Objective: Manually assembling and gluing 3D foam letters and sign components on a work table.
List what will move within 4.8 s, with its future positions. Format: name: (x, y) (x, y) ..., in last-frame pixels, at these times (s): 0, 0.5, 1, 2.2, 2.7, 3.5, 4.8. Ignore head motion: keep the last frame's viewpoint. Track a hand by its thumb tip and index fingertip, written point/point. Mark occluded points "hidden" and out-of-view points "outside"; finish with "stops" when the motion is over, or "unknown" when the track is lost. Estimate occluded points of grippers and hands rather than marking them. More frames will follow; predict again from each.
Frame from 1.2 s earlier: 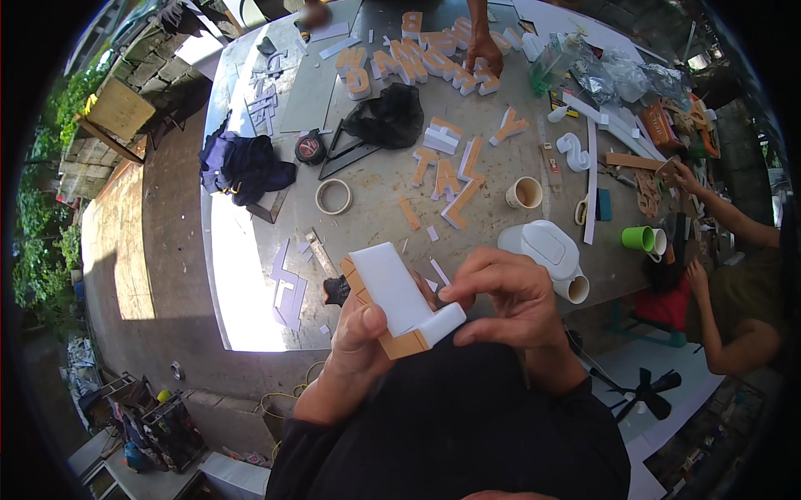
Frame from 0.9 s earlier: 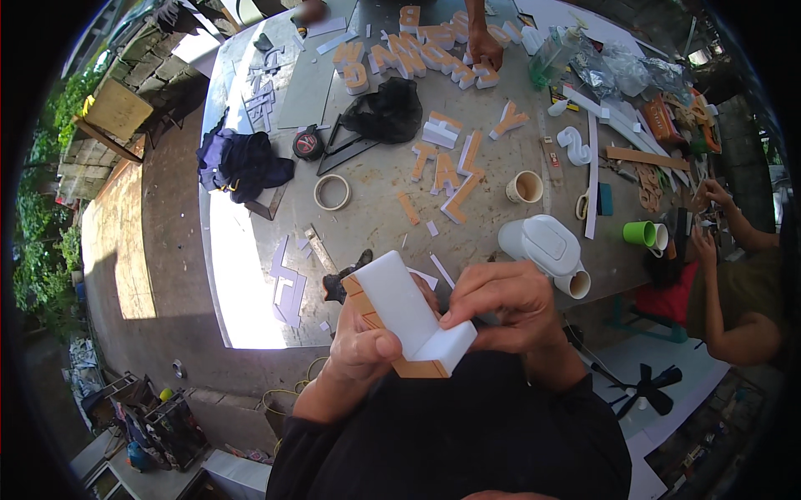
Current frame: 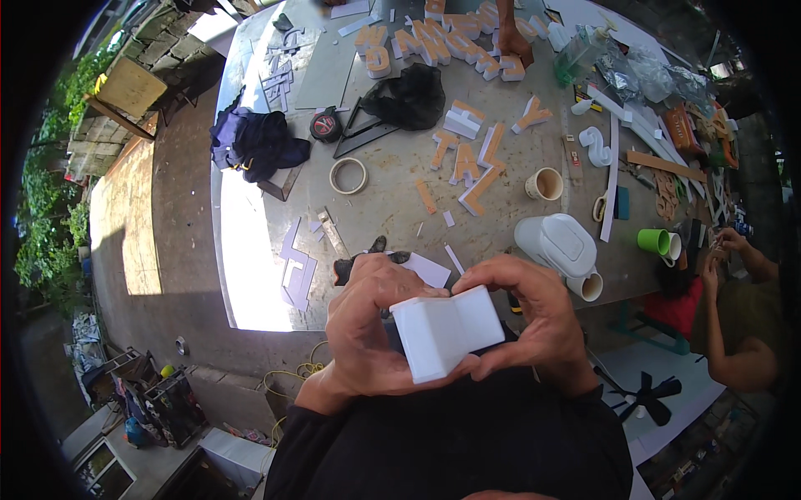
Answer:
L-shaped white foam letter with brown face: (444, 332) (473, 321) (454, 349) (448, 307) (459, 276) (395, 293) (439, 259)
left hand: (465, 358)/(430, 301) (466, 372)/(443, 290) (401, 372)/(433, 323) (392, 335)/(414, 218) (401, 350)/(399, 245) (387, 318)/(380, 244) (430, 232)/(431, 220)
right hand: (471, 375)/(469, 283) (488, 355)/(459, 282) (478, 374)/(448, 310) (486, 337)/(424, 291) (509, 309)/(438, 261) (419, 348)/(432, 277) (454, 291)/(456, 263)

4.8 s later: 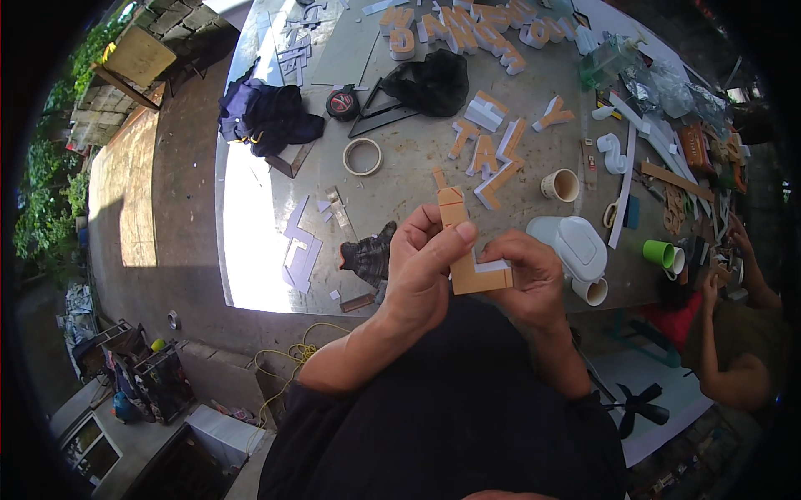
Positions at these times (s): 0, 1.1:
L-shaped white foam letter with brown face: (466, 252) (443, 200)
left hand: (464, 225)/(462, 212) (447, 203)/(442, 187)
right hand: (475, 287)/(481, 258) (451, 222)/(459, 199)

